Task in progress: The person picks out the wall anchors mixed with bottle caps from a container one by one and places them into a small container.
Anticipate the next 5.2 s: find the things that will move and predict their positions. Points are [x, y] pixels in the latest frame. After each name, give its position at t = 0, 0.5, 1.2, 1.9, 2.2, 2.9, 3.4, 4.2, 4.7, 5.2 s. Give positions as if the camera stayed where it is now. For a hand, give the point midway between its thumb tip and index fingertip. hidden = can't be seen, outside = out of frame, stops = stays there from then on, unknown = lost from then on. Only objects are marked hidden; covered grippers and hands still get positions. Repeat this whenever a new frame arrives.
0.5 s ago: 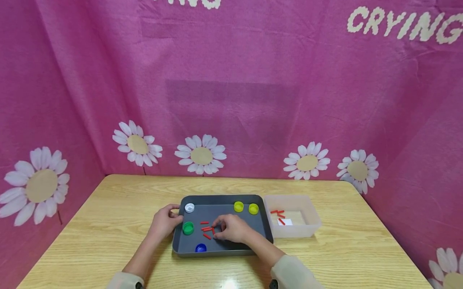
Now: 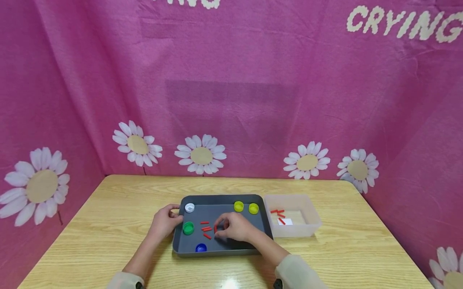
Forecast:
red wall anchor: [215, 230] [221, 223] [234, 213] [246, 208] [254, 206] [272, 206] [278, 206] [278, 209] [273, 213] [273, 213]
right hand: [219, 227] [224, 222] [237, 214] [249, 208] [256, 205] [272, 205] [278, 206] stops

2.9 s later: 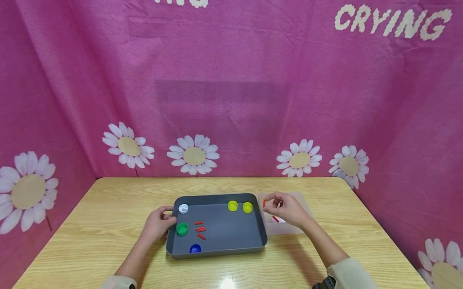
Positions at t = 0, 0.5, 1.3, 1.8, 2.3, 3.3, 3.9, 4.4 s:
right hand: [265, 203] [272, 204] [272, 207] [273, 206] [273, 204] [253, 201] [238, 206] [227, 211]

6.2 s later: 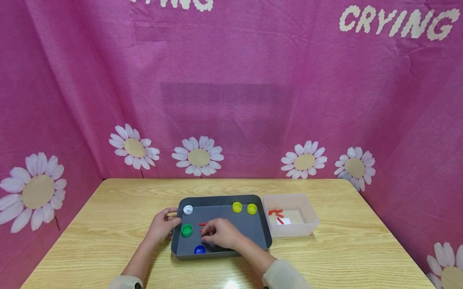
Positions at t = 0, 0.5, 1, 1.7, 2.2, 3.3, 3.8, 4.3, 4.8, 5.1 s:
red wall anchor: [204, 236] [204, 236] [204, 236] [204, 232] [206, 227] [216, 219] [223, 215] [233, 213] [240, 209] [247, 208]
right hand: [206, 234] [207, 234] [209, 235] [209, 230] [210, 225] [219, 218] [226, 214] [235, 211] [243, 209] [248, 208]

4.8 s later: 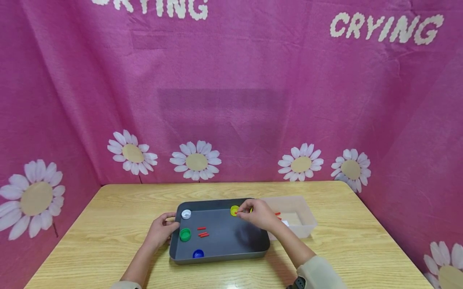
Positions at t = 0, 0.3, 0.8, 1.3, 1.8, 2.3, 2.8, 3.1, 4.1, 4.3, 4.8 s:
red wall anchor: [238, 212] [244, 211] [253, 209] [268, 207] [278, 208] [284, 206] [299, 222] stops
right hand: [241, 212] [245, 210] [255, 207] [269, 207] [279, 207] [285, 205] [285, 202] [280, 200] [255, 198] [250, 198] [237, 200]

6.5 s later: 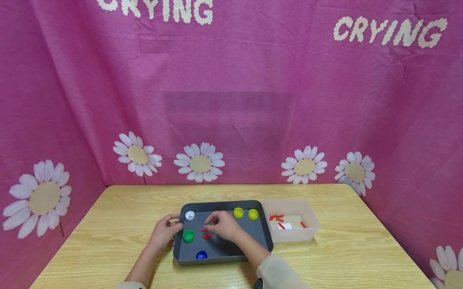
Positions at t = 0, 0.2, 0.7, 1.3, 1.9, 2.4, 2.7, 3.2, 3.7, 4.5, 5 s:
red wall anchor: [205, 230] [205, 230] [204, 231] [205, 230] [209, 228] [216, 223] [218, 220] [226, 216] [235, 213] [250, 209] [259, 207]
right hand: [209, 223] [209, 224] [209, 226] [210, 227] [215, 225] [221, 220] [223, 218] [231, 215] [239, 211] [253, 207] [262, 206]

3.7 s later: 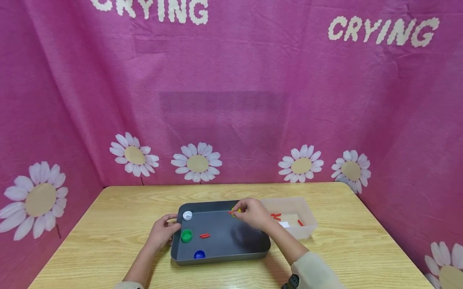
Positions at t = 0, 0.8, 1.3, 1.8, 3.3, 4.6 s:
red wall anchor: [232, 213] [247, 208] [256, 206] [266, 204] [286, 206] hidden
right hand: [236, 211] [250, 207] [259, 205] [270, 204] [288, 206] [273, 201]

